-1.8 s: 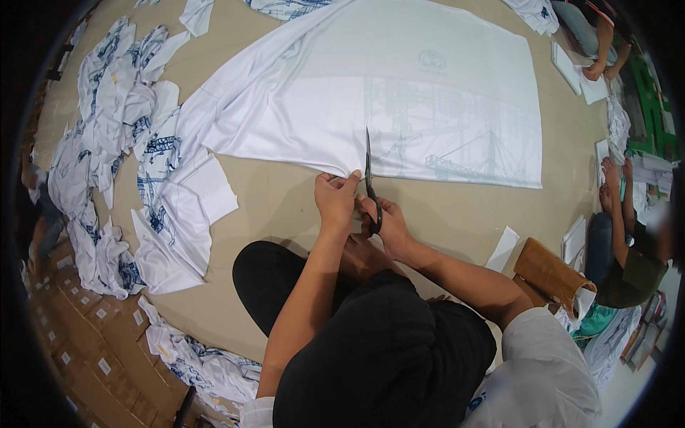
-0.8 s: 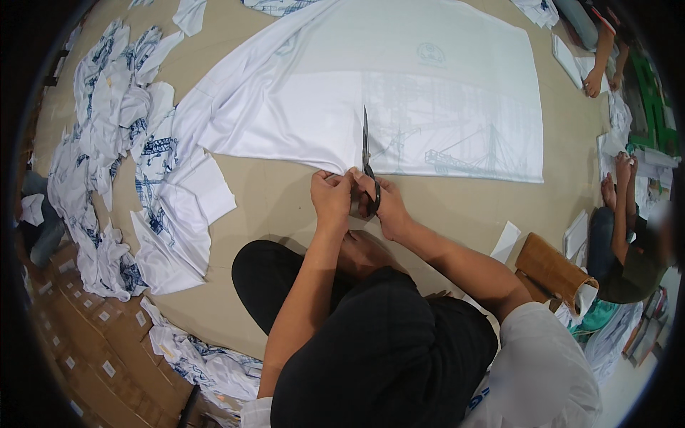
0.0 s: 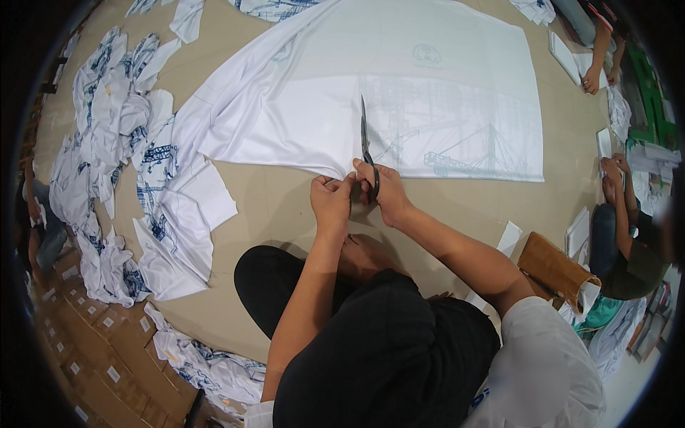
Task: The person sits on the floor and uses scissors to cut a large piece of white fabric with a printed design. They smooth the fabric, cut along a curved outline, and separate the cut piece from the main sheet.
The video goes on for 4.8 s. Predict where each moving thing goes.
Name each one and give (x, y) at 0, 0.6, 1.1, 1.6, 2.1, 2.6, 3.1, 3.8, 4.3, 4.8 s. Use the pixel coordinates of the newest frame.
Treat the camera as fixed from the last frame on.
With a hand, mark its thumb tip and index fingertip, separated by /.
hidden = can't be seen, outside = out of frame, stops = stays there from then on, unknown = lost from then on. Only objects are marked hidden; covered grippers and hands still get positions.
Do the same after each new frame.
black scissors: (365, 148) (365, 141) (364, 131) (365, 122) (364, 115) (363, 109) (363, 107) (363, 102) (361, 100) (358, 99)
right hand: (358, 162)/(363, 180) (357, 154)/(362, 170) (356, 143)/(361, 158) (354, 134)/(360, 150) (354, 126)/(359, 141) (354, 122)/(358, 137) (354, 118)/(358, 132) (352, 113)/(357, 128) (351, 108)/(355, 124) (348, 107)/(350, 122)

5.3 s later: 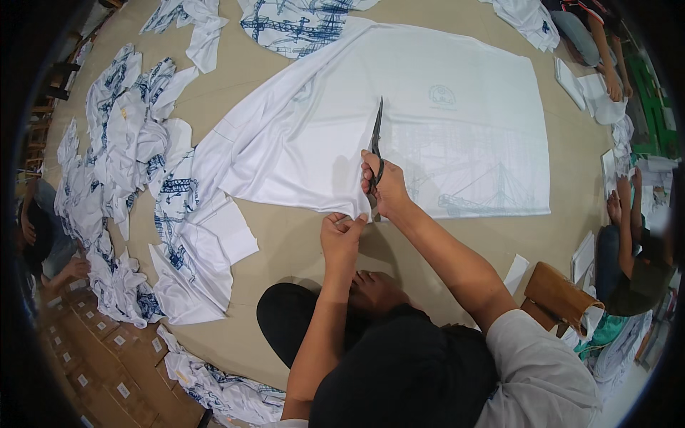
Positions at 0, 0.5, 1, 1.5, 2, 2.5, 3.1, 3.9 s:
black scissors: (375, 147) (377, 135) (376, 130) (377, 128) (379, 117) (381, 109) (383, 104) (383, 100)
right hand: (364, 150)/(365, 166) (366, 141)/(367, 155) (365, 135)/(367, 149) (366, 132)/(369, 146) (369, 121)/(371, 135) (370, 112)/(374, 126) (372, 107)/(374, 120) (371, 103)/(375, 114)

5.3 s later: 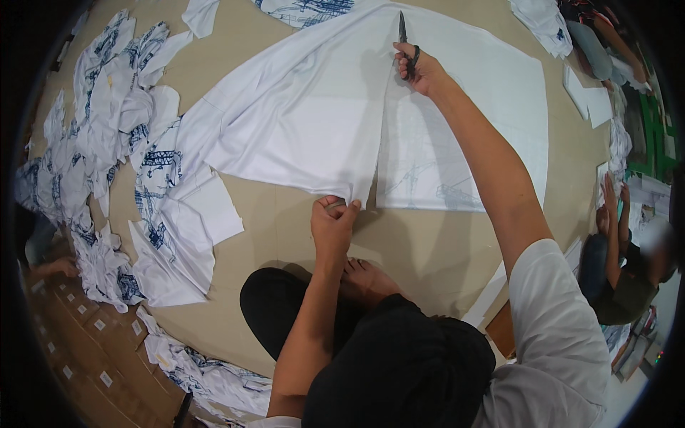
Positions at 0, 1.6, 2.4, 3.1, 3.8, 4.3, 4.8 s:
black scissors: (405, 45) (498, 271) (496, 263) (509, 270) (525, 279) stops
white fabric panel with blue crane print and logo: (476, 107) (476, 107) (472, 115) (443, 107) (417, 107) (444, 111) (526, 135)
white fabric offcut: (294, 120) (155, 148) (194, 149) stops
left hand: (358, 201)/(338, 199) (198, 168)/(200, 167) (363, 166)/(349, 163) (413, 167)/(400, 149) (447, 195)/(443, 187) (447, 171)/(424, 157) (422, 124)/(418, 119)
right hand: (395, 40)/(398, 53) (474, 276)/(482, 282) (485, 258)/(492, 252) (461, 223)/(462, 217) (500, 165)/(511, 165) (569, 152)/(563, 146) unknown

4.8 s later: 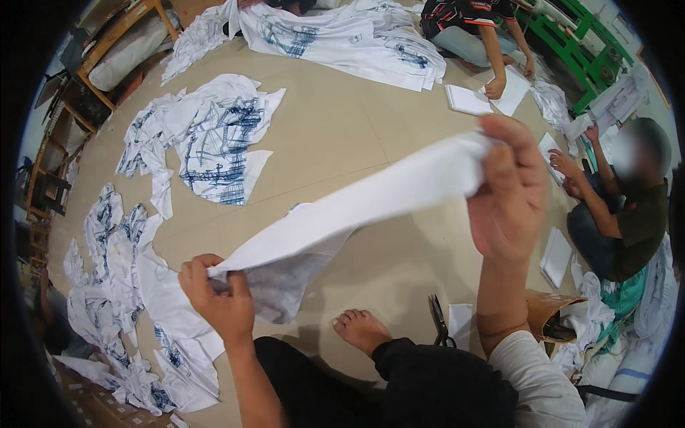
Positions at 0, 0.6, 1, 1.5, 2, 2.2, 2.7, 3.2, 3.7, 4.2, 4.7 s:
white fabric panel with blue crane print and logo: (321, 227) (386, 177) (289, 185) (335, 207) (361, 213) (359, 215) (326, 125) (290, 221) (276, 222) (280, 231) (278, 236)
left hand: (232, 268)/(225, 268) (139, 300)/(142, 295) (136, 78)/(138, 70) (300, 161)/(293, 134) (308, 286)/(287, 275) (302, 282)/(299, 285) (169, 145)/(183, 137) (135, 318)/(139, 308) (229, 309)/(226, 313) (245, 328)/(239, 331) (251, 342)/(252, 350)
right hand: (504, 153)/(481, 111) (554, 67)/(564, 36) (488, 128)/(492, 139) (439, 229)/(429, 232) (460, 261)/(447, 255) (460, 255)/(446, 251) (452, 62)/(434, 56) (415, 235)/(401, 230) (375, 245)/(380, 244) (395, 261)/(402, 250) (398, 263)/(403, 266)

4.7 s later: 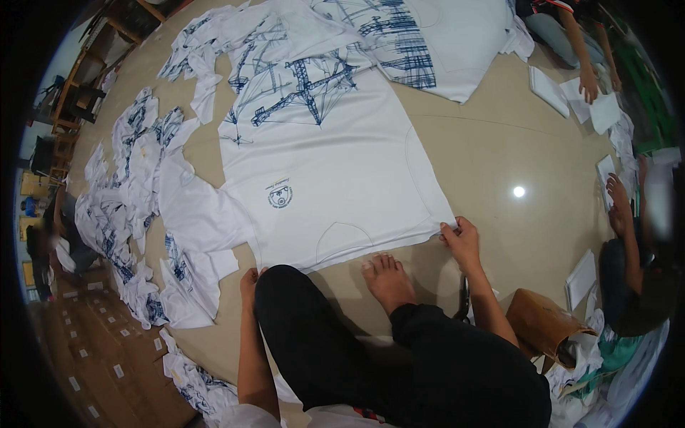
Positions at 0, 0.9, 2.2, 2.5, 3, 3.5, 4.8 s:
black scissors: (464, 303) (466, 300) (460, 303) (454, 299) (446, 279) (445, 278) (443, 266)
white fabric panel with blue crane print and logo: (326, 160) (338, 165) (330, 173) stops
left hand: (265, 267)/(263, 276) (281, 232)/(274, 222) (417, 263)/(421, 255) (417, 262)/(420, 256) (423, 259)/(422, 254) (418, 260)/(421, 253) (417, 262)/(424, 251)
right hand: (442, 224)/(445, 229) (473, 282)/(481, 281) (451, 317)/(457, 318) (450, 320)/(455, 325) (444, 294)/(456, 302) (445, 297)/(460, 303) (445, 284)/(457, 291)

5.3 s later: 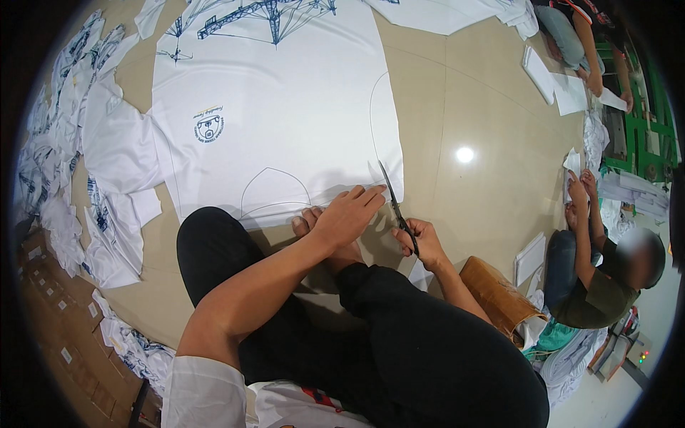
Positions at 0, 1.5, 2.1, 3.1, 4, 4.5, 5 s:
black scissors: (397, 210) (391, 198) (389, 197) (388, 190) (387, 189) (387, 177) (386, 179)
left hand: (368, 213)/(379, 200) (375, 207)/(379, 193) (375, 204)/(380, 185) (371, 206)/(376, 190) (374, 207)/(379, 186) (375, 206)/(376, 199) (374, 208)/(377, 196)
right hand: (393, 231)/(405, 238) (386, 220)/(398, 229) (386, 220)/(393, 229) (383, 208)/(389, 218) (382, 209)/(390, 220) (383, 203)/(386, 208) (381, 203)/(384, 210)

